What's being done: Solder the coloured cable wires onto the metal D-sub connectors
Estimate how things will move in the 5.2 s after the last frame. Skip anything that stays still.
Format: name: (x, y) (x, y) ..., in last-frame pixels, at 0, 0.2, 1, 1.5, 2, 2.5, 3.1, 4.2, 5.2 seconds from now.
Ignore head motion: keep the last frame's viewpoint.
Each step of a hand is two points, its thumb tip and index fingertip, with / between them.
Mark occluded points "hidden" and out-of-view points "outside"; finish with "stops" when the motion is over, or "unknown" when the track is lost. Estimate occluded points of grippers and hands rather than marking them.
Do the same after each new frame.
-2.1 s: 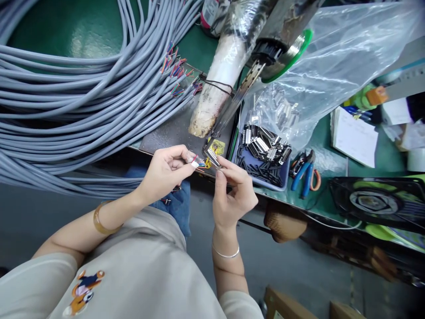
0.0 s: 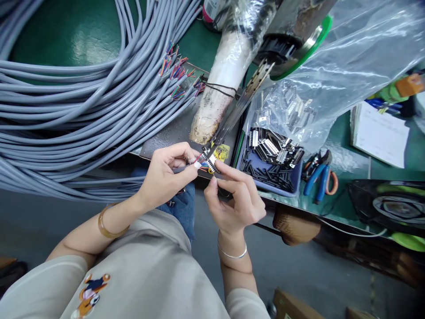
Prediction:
left hand: (202, 167)/(194, 168) (201, 170)/(192, 169) (202, 167)/(193, 168) (201, 166)/(194, 169) (200, 165)/(193, 167) (201, 166)/(193, 166) (203, 178)/(194, 177) (201, 164)/(192, 164) (197, 175)/(189, 170)
right hand: (210, 176)/(210, 184) (210, 177)/(210, 185) (210, 173)/(212, 180) (210, 172)/(212, 181) (209, 169)/(209, 176) (210, 172)/(211, 181) (214, 172)/(217, 180) (210, 168)/(210, 173) unknown

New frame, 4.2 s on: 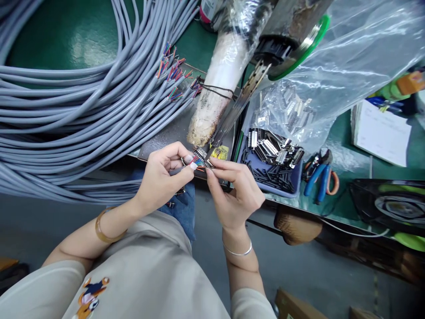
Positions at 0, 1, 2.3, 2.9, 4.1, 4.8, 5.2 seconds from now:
left hand: (199, 166)/(190, 166) (195, 177)/(187, 172) (199, 170)/(193, 168) (200, 169)/(192, 168) (199, 173)/(191, 170) (201, 175)/(189, 171) (199, 167)/(192, 167)

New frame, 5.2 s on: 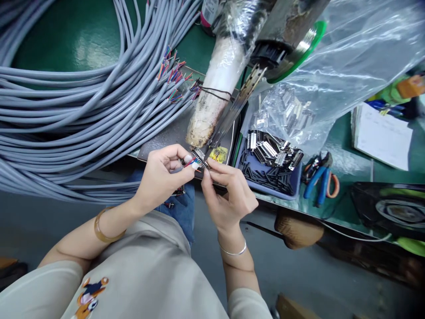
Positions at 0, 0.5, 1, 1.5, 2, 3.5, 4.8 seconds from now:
grey cable with coloured wires: (191, 164) (192, 163) (190, 190) (161, 223) (173, 198) (188, 162) (186, 194)
metal D-sub connector: (201, 158) (200, 158) (207, 190) (192, 235) (203, 187) (203, 157) (206, 188)
left hand: (198, 167)/(190, 167) (203, 169)/(192, 166) (199, 196)/(196, 197) (172, 231)/(168, 227) (189, 205)/(176, 197) (200, 166)/(190, 165) (200, 200)/(198, 194)

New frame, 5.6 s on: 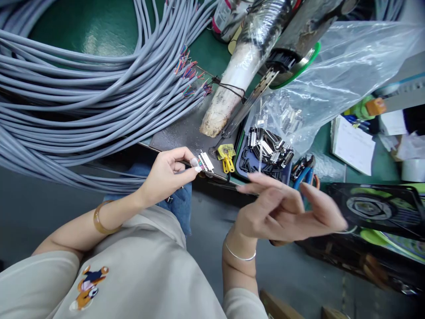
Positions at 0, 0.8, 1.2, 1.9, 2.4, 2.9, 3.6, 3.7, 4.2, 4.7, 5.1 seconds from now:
grey cable with coloured wires: (190, 168) (196, 158) (196, 154) (195, 163) (193, 162) (197, 154) (198, 154) (199, 154) (197, 156) (184, 199) (216, 211)
metal D-sub connector: (206, 162) (210, 149) (213, 148) (212, 153) (211, 155) (214, 150) (215, 149) (216, 149) (212, 152) (205, 196) (236, 211)
left hand: (203, 174)/(195, 170) (202, 161)/(198, 159) (206, 156)/(202, 156) (209, 164)/(203, 161) (203, 163)/(196, 163) (205, 156)/(200, 155) (206, 155)/(203, 156) (207, 155)/(204, 156) (206, 159)/(201, 157) (186, 202)/(200, 201) (219, 227)/(217, 221)

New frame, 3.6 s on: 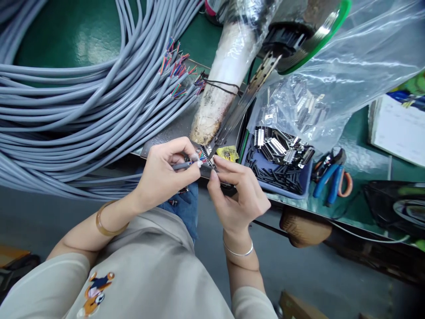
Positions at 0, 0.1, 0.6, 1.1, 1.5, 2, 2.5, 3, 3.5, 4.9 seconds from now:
grey cable with coloured wires: (189, 164) (189, 164) (189, 165) (180, 211) (206, 235) (189, 180) (191, 187) (186, 186) (185, 173) (188, 163)
metal D-sub connector: (209, 157) (209, 157) (206, 160) (203, 207) (228, 236) (202, 170) (206, 175) (204, 172) (202, 163) (207, 154)
short black heat-shrink sleeve: hidden hidden hidden hidden (256, 169) (251, 173) (213, 183) (209, 188) hidden hidden
left hand: (199, 165)/(194, 166) (199, 164)/(195, 166) (199, 168)/(194, 167) (182, 214)/(197, 213) (209, 256)/(207, 247) (201, 189)/(198, 182) (201, 192)/(203, 190) (198, 193)/(197, 189) (197, 176)/(188, 175) (200, 164)/(192, 166)
right hand: (211, 171)/(212, 179) (210, 171)/(212, 178) (207, 175)/(207, 184) (268, 179)/(267, 176) (251, 163)/(261, 169) (255, 175)/(251, 173) (216, 183)/(214, 187) (215, 189)/(221, 186) (210, 180)/(210, 182) (210, 170)/(210, 174)

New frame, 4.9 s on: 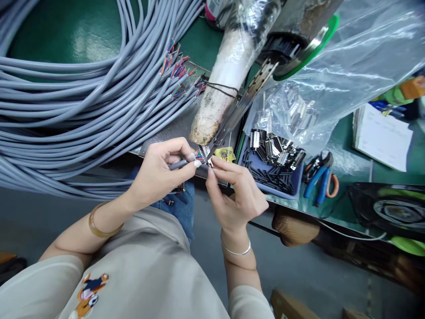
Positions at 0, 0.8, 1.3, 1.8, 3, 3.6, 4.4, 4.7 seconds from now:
grey cable with coloured wires: (187, 162) (186, 166) (185, 176) (169, 209) hidden hidden hidden hidden
metal D-sub connector: (206, 154) (205, 159) (205, 167) hidden hidden hidden hidden hidden
grey cable with coloured wires: hidden hidden hidden hidden (148, 179) (186, 184) (181, 180) (184, 185)
left hand: (199, 163)/(191, 165) (201, 169)/(194, 171) (197, 176)/(199, 177) (184, 213)/(183, 215) (160, 186)/(159, 178) (198, 188)/(193, 180) (194, 188)/(187, 186) (193, 189)/(191, 192)
right hand: (208, 170)/(209, 173) (204, 174)/(207, 180) (213, 182)/(215, 184) (250, 203)/(259, 191) (236, 198)/(228, 190) (205, 197)/(200, 201) (195, 177)/(192, 180) (197, 184)/(194, 187)

